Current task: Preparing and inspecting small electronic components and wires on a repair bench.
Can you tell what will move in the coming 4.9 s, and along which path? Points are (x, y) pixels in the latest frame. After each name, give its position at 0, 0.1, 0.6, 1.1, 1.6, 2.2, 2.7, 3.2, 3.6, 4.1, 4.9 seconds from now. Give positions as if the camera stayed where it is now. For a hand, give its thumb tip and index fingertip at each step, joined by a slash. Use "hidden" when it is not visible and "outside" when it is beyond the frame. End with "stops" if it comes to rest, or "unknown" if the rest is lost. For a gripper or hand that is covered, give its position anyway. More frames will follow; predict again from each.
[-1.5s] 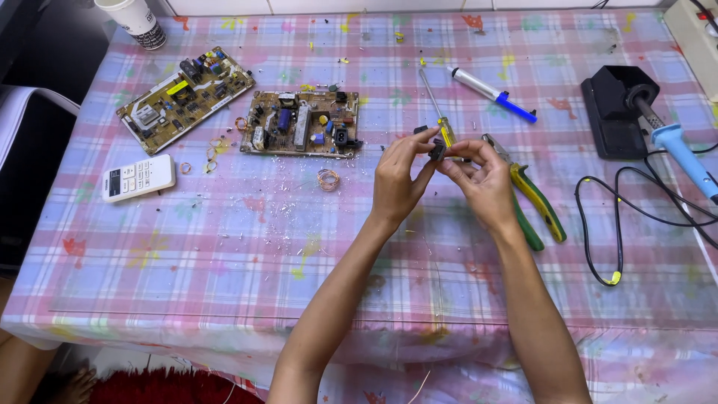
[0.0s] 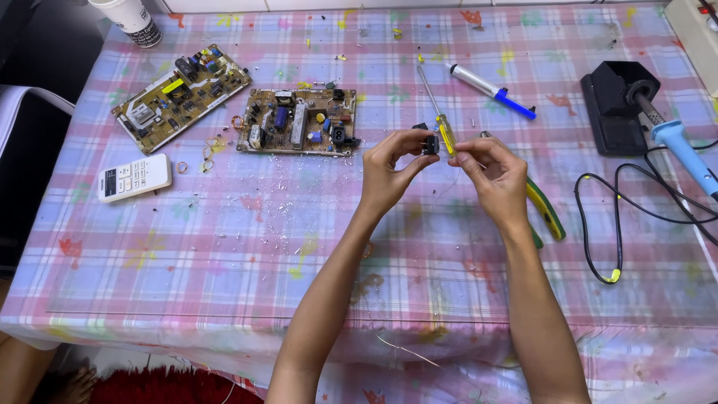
small black coil component: (430, 145) (432, 149) (442, 160) (454, 155) (441, 160) (456, 154) (474, 139) (517, 126) (539, 124) (467, 138) (508, 127)
thin copper wire strand: (447, 186) (450, 179) (454, 249) hidden hidden (428, 155) (456, 159) (469, 140) (492, 142) (475, 142) (449, 142)
left hand: (437, 154)/(430, 131) (442, 159)/(435, 135) (446, 168)/(445, 148) (445, 165)/(447, 159) (427, 146)/(418, 151) (431, 149)/(429, 141) (456, 174)/(440, 175) (437, 163)/(419, 182) (446, 180)/(436, 155) (463, 164)/(455, 146) (320, 133)/(312, 128)
right hand: (461, 152)/(459, 144) (460, 154)/(458, 147) (457, 155)/(463, 141) (446, 162)/(450, 145) (436, 167)/(438, 150) (445, 158)/(447, 143) (469, 142)/(472, 131) (511, 125)/(523, 114) (537, 124)/(548, 115) (467, 141)/(469, 131) (505, 129)/(516, 116)

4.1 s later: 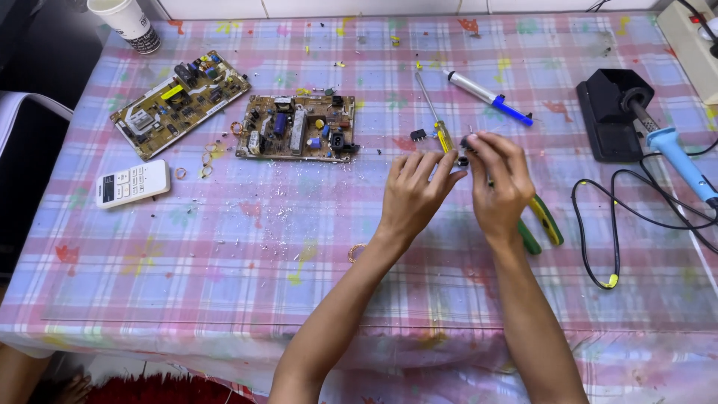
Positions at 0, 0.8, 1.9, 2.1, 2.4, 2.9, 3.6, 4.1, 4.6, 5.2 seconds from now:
small black coil component: (468, 144) (509, 134) (551, 126) (549, 128) (510, 134) (538, 130) (538, 129) (501, 131) (463, 146) (553, 128)
thin copper wire strand: (475, 148) (449, 147) (464, 123) (454, 126) (460, 153) (472, 198) (502, 198) hidden hidden (499, 143)
left hand: (464, 169)/(455, 151) (320, 137)/(313, 133) (353, 126)/(355, 127) (349, 124)/(349, 119) (465, 166)/(467, 165) (407, 173)/(437, 157) (495, 209)/(480, 182) (459, 169)/(459, 158) (457, 169)/(457, 166) (442, 160)/(423, 176)
right hand: (467, 147)/(470, 137) (505, 135)/(517, 123) (545, 128)/(563, 119) (543, 129)/(561, 120) (506, 133)/(515, 124) (543, 129)/(544, 120) (541, 129)/(541, 119) (500, 137)/(497, 129) (464, 149)/(465, 140) (546, 131)/(569, 122)

